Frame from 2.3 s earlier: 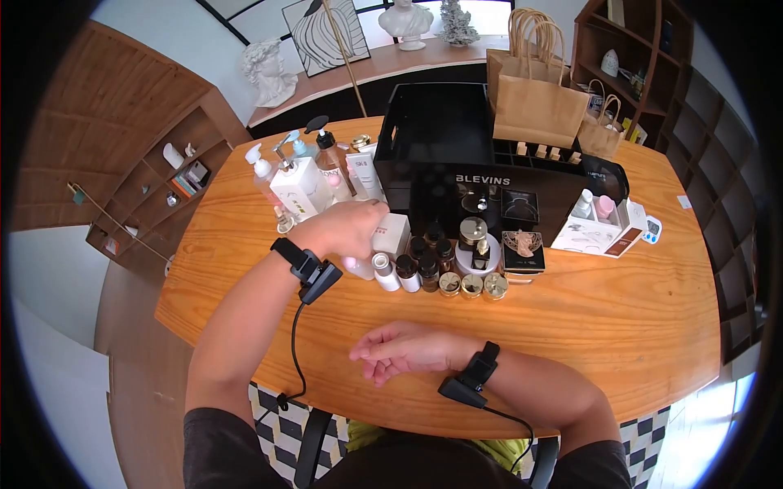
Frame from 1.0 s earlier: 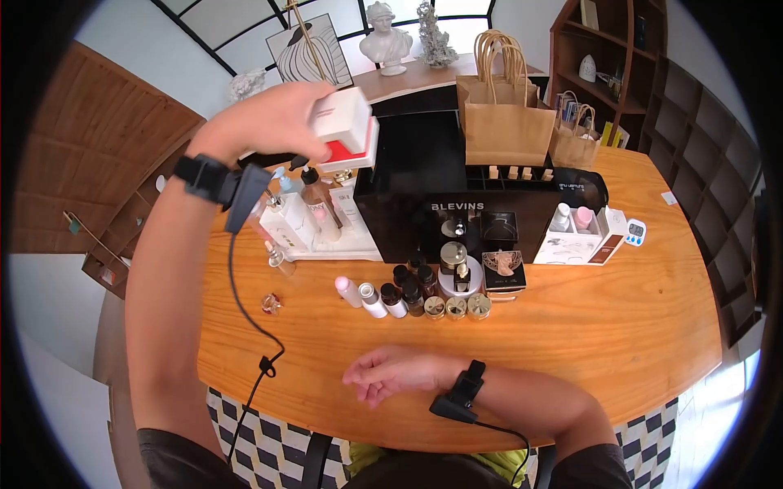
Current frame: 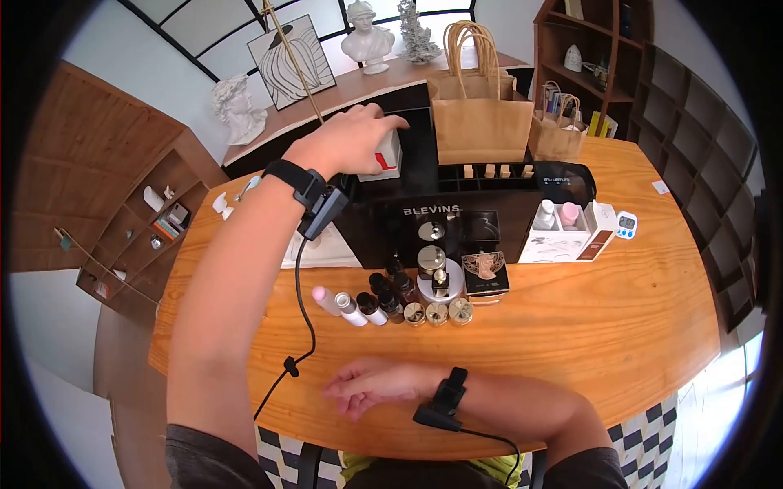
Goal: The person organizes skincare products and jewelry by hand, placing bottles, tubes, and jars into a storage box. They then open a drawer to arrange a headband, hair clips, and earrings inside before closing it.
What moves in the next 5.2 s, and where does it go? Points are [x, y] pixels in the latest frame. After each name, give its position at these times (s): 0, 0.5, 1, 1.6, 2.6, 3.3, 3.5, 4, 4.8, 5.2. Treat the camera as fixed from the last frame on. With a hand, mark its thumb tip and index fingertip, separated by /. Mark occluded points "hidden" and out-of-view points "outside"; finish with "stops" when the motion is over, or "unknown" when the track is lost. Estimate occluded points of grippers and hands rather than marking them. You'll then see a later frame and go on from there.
white and red box: [383, 155] [379, 154] [375, 152] [375, 149] [374, 146] [374, 145] [374, 145] [370, 145] stops
left hand: [373, 167]/[393, 130] [365, 149]/[391, 141] [358, 150]/[387, 138] [359, 153]/[390, 125] [357, 145]/[376, 117] [352, 144]/[362, 127] [353, 144]/[362, 127] [354, 154]/[358, 128] [284, 268]/[293, 269] [295, 276]/[302, 281]
right hand: [332, 390]/[328, 397] [332, 389]/[329, 396] [333, 389]/[329, 396] [332, 391]/[330, 399] [332, 390]/[330, 399] [332, 390]/[330, 399] [333, 391]/[329, 399] [333, 391]/[330, 399] [399, 376]/[395, 364] [503, 283]/[512, 254]

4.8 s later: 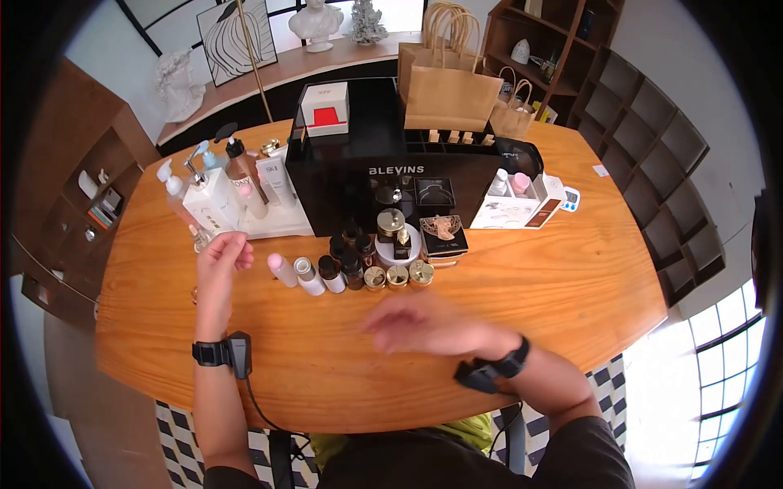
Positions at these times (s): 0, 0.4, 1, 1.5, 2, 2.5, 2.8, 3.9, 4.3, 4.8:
glossy black square compact: [443, 235] [443, 235] [445, 237] [447, 239] [455, 241] [446, 237] [442, 239] [451, 227] [351, 82] [353, 102]
black and rose-gold compact: [444, 260] [444, 260] [445, 260] [446, 261] [454, 262] [439, 258] [434, 257] [440, 242] [343, 118] [355, 130]
left hand: [238, 235]/[246, 237] [248, 245]/[255, 251] [258, 251]/[266, 254] unknown
right hand: [378, 337]/[369, 327] [464, 243]/[470, 216] [446, 266]/[443, 216] [448, 265]/[445, 218] [454, 271]/[453, 216] [448, 267]/[432, 218] [445, 268]/[427, 217] [465, 259]/[419, 197] [365, 118]/[322, 60] [364, 130]/[329, 82]

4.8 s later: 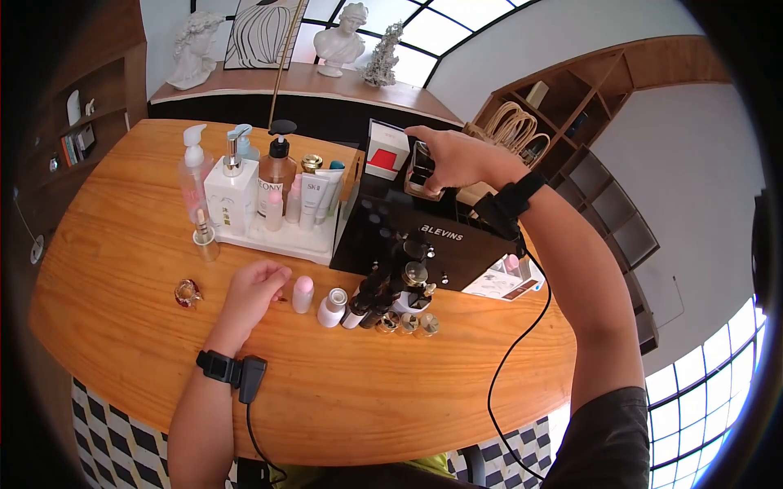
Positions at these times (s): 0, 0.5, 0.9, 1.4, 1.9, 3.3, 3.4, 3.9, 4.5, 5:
right hand: [431, 191]/[409, 132] [427, 191]/[407, 133] [427, 190]/[411, 131] [440, 173]/[426, 165] [415, 198]/[404, 193] [405, 200]/[397, 184] [409, 195]/[402, 183] [424, 161]/[419, 161] [412, 177]/[408, 176] [444, 190]/[452, 185]

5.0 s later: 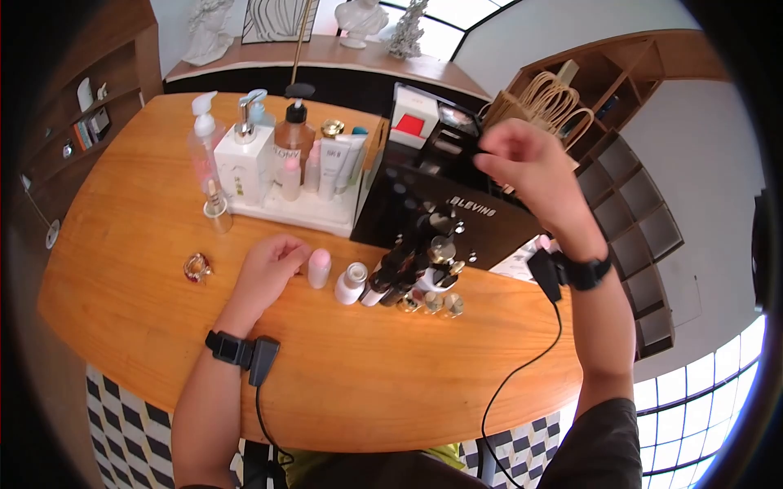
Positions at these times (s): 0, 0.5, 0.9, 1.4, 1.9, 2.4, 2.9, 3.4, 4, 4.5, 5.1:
small frosted bottle with pink cap: [319, 268] [319, 268] [319, 268] [319, 268] [319, 268] [320, 268] [293, 211] [313, 182] [317, 177] [305, 179] [311, 177]
left hand: [307, 248]/[309, 256] [305, 248]/[308, 253] [305, 249]/[309, 253] [297, 230]/[310, 254] [313, 248]/[318, 240] [326, 273]/[321, 251] [299, 203]/[291, 192] [321, 173]/[310, 166] [325, 171]/[312, 164] [303, 173]/[297, 167] [308, 179]/[307, 162]
right hand: [478, 159]/[487, 153] [509, 291]/[509, 282] [500, 286]/[495, 285] [501, 283]/[493, 284] [498, 283]/[493, 285] stops

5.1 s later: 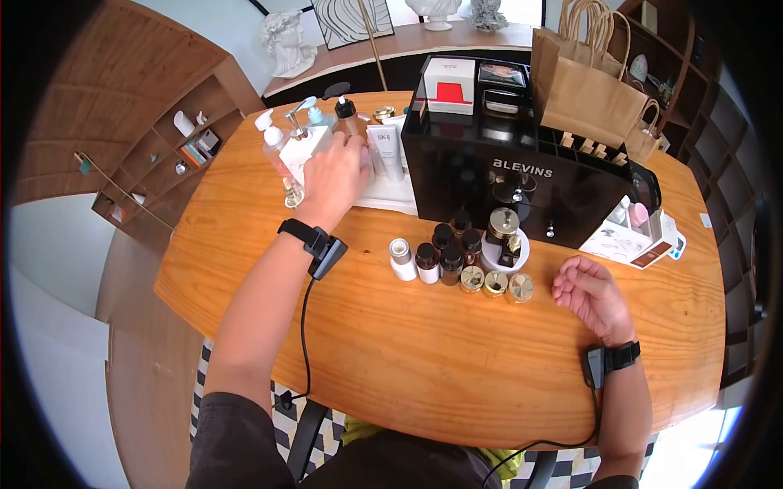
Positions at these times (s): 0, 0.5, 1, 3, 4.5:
white bottle with silver cap: [403, 259] [403, 259] [403, 259] [346, 175] [406, 170]
left hand: [362, 165]/[358, 150] [361, 166]/[356, 146] [396, 255]/[392, 225] [349, 172]/[333, 161] [400, 190]/[397, 195]

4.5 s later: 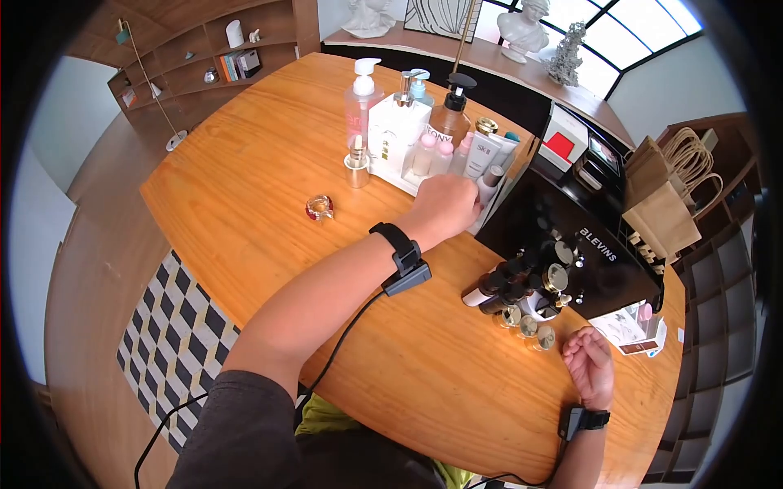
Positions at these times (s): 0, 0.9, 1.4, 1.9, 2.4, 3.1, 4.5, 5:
brown bottle with white label and black cap: [483, 290] [483, 290] [485, 287] [486, 286] [455, 212] [460, 175] stops
left hand: [475, 206]/[467, 208] [479, 289]/[488, 267] [481, 304]/[485, 275] [480, 305]/[484, 275] [459, 231]/[454, 210] [459, 190]/[449, 174] [458, 186]/[445, 190] [524, 289]/[523, 266]

